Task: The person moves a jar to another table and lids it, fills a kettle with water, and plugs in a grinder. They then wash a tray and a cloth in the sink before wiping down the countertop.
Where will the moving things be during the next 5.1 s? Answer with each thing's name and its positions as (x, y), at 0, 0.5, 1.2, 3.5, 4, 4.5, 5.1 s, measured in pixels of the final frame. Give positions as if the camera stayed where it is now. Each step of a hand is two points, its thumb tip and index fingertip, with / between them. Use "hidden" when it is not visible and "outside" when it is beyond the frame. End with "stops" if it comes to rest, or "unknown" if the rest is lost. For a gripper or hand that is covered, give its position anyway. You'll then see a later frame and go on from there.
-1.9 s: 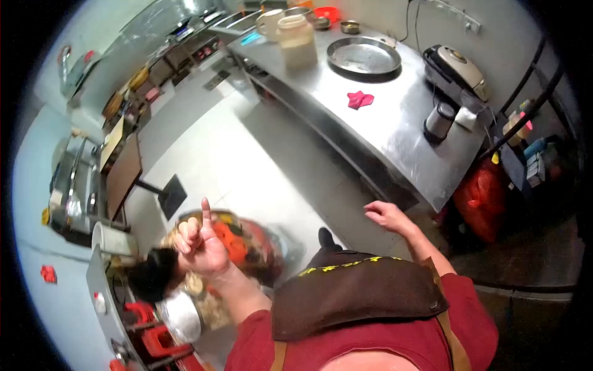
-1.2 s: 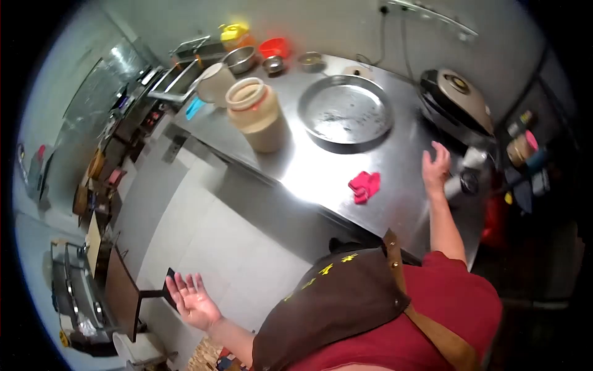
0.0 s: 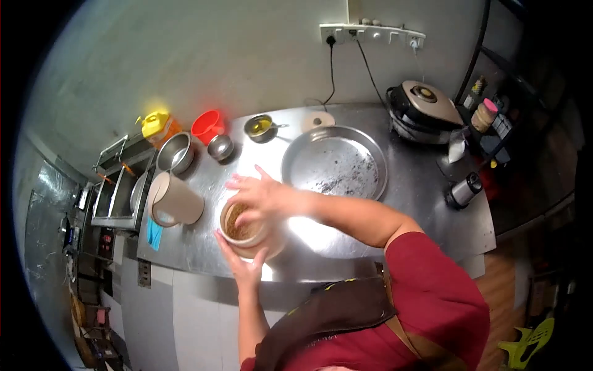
large plastic jar of brown powder: (250, 229) (250, 231) (255, 231) (181, 366) outside hidden hidden
black grinder plug and cord: (353, 33) (353, 33) (391, 119) hidden hidden hidden hidden
left hand: (266, 248)/(216, 232) (270, 246)/(218, 231) (270, 245)/(217, 230) outside outside unknown
right hand: (243, 220)/(238, 202) (355, 53)/(362, 55) (392, 118)/(397, 120) outside unknown

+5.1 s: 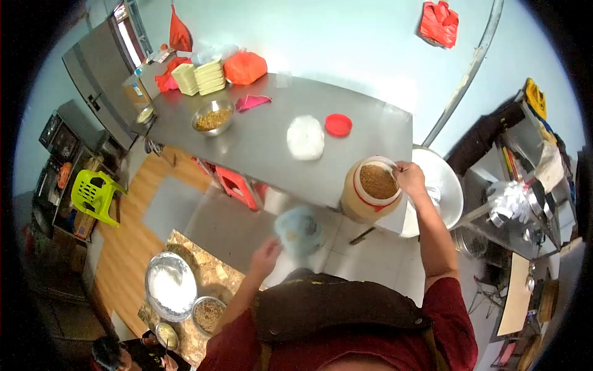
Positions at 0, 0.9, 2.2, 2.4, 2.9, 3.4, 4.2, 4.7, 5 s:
large plastic jar of brown powder: (372, 189) (372, 177) (372, 193) (372, 195) (373, 196) (371, 197) (368, 194) (368, 189) (361, 188)
red jar lid: (338, 125) (339, 126) (377, 146) (376, 149) (378, 148) (379, 148) (379, 151) (376, 152) (374, 153)
left hand: (281, 248)/(278, 240) (338, 133)/(338, 132) (378, 161)/(361, 124) (377, 165)/(361, 125) (376, 171)/(358, 126) (377, 166)/(358, 125) (370, 153)/(350, 115) (363, 147)/(339, 121) (368, 152)/(348, 123)
right hand: (396, 169)/(393, 165) (415, 206)/(414, 215) (383, 147)/(388, 122) (380, 139)/(387, 127) (412, 154)/(417, 141) (406, 145)/(405, 140) (405, 155)/(404, 148) (415, 159)/(410, 153) (409, 157)/(403, 152)

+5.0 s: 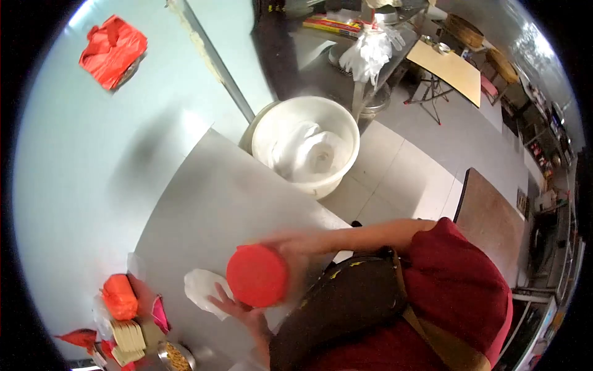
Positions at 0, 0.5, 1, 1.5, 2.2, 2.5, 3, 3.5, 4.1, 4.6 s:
large plastic jar of brown powder: (289, 275) (315, 261) (412, 142) (402, 127) (367, 119) (361, 120) hidden hidden hidden hidden
red jar lid: (257, 275) (286, 250) (393, 135) (403, 126) (362, 116) (357, 118) hidden hidden hidden hidden
large white bucket lid: (251, 129) (251, 129) (251, 129) (251, 129) (251, 129) (251, 129) (251, 129) (251, 129) (244, 140) (246, 143)
left hand: (260, 306)/(210, 294) (265, 278)/(253, 261) (369, 135)/(372, 140) (388, 111)/(395, 118) (353, 120)/(354, 121) (347, 122)/(346, 124) (378, 148)/(377, 150) (274, 144)/(249, 143) (255, 167)/(230, 176) (254, 164)/(229, 176)
right hand: (279, 244)/(266, 236) (300, 211)/(288, 214) (413, 112)/(400, 116) (416, 119)/(409, 128) (370, 104)/(365, 107) (363, 104)/(360, 104) (384, 157)/(379, 157) (328, 122)/(329, 128) (255, 105)/(255, 109) (256, 118)/(255, 114)

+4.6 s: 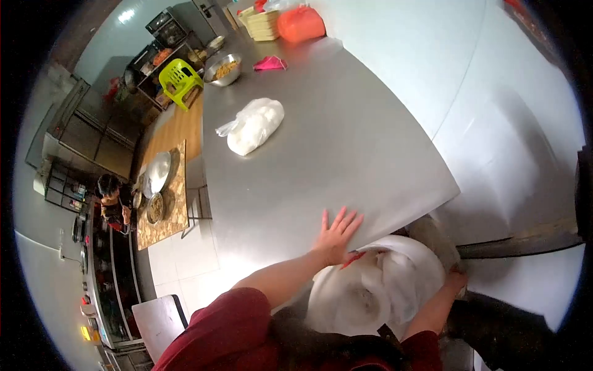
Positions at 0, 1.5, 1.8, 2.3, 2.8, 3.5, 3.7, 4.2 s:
large white bucket lid: (435, 238) (356, 310) (356, 310) hidden hidden hidden hidden hidden
left hand: (359, 255)/(360, 216) (211, 310)/(205, 290) (201, 336)/(182, 318) (176, 300)/(169, 288) (168, 310)/(161, 301) (124, 302)/(121, 302) (108, 295)/(108, 296) (110, 319)/(112, 322)
right hand: (454, 266)/(461, 266) (316, 331)/(331, 329) (308, 335)/(317, 323) (191, 284)/(196, 274) (189, 243)/(194, 238) (128, 253)/(131, 250) (122, 255)/(125, 252) (101, 276)/(103, 273)

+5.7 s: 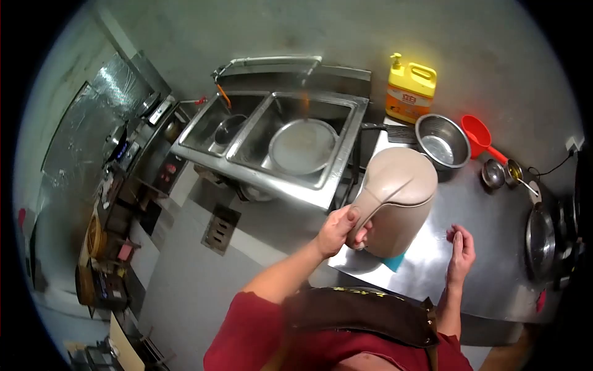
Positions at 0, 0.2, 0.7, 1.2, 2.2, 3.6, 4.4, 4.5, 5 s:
beige electric kettle: (395, 201) (307, 166) (226, 140) (245, 112) (267, 130) (274, 143) stops
blue cloth: (394, 262) (394, 262) (394, 262) hidden hidden (393, 203) (413, 186) stops
left hand: (353, 210)/(367, 223) (263, 196)/(281, 199) (209, 160)/(207, 155) (229, 125)/(228, 121) (257, 133)/(257, 132) (260, 147)/(261, 142) stops
right hand: (459, 235)/(456, 225) (348, 200)/(356, 170) (279, 99)/(289, 86) (307, 75)/(314, 65) (296, 107)/(297, 108) (379, 197)/(389, 198) (373, 121)/(373, 133) (375, 119)/(375, 130) (383, 135)/(377, 138)

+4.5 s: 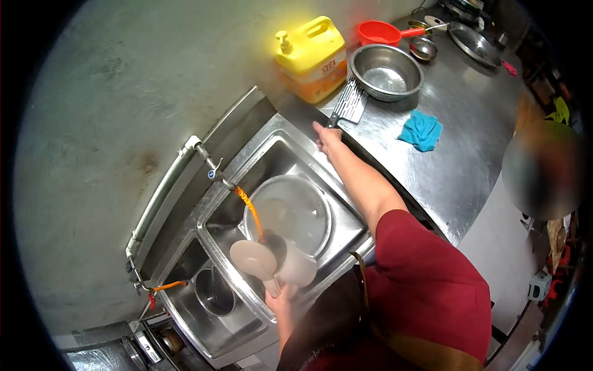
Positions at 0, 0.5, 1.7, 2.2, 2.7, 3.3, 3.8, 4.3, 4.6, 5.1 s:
steel colander bowl: (386, 72) (386, 72) (394, 14) (376, 21) (381, 25) stops
right hand: (318, 122)/(326, 130) (350, 126)/(343, 134) (397, 39)/(398, 33) (383, 33)/(380, 20) (284, 213)/(278, 201) (259, 226)/(257, 215) stops

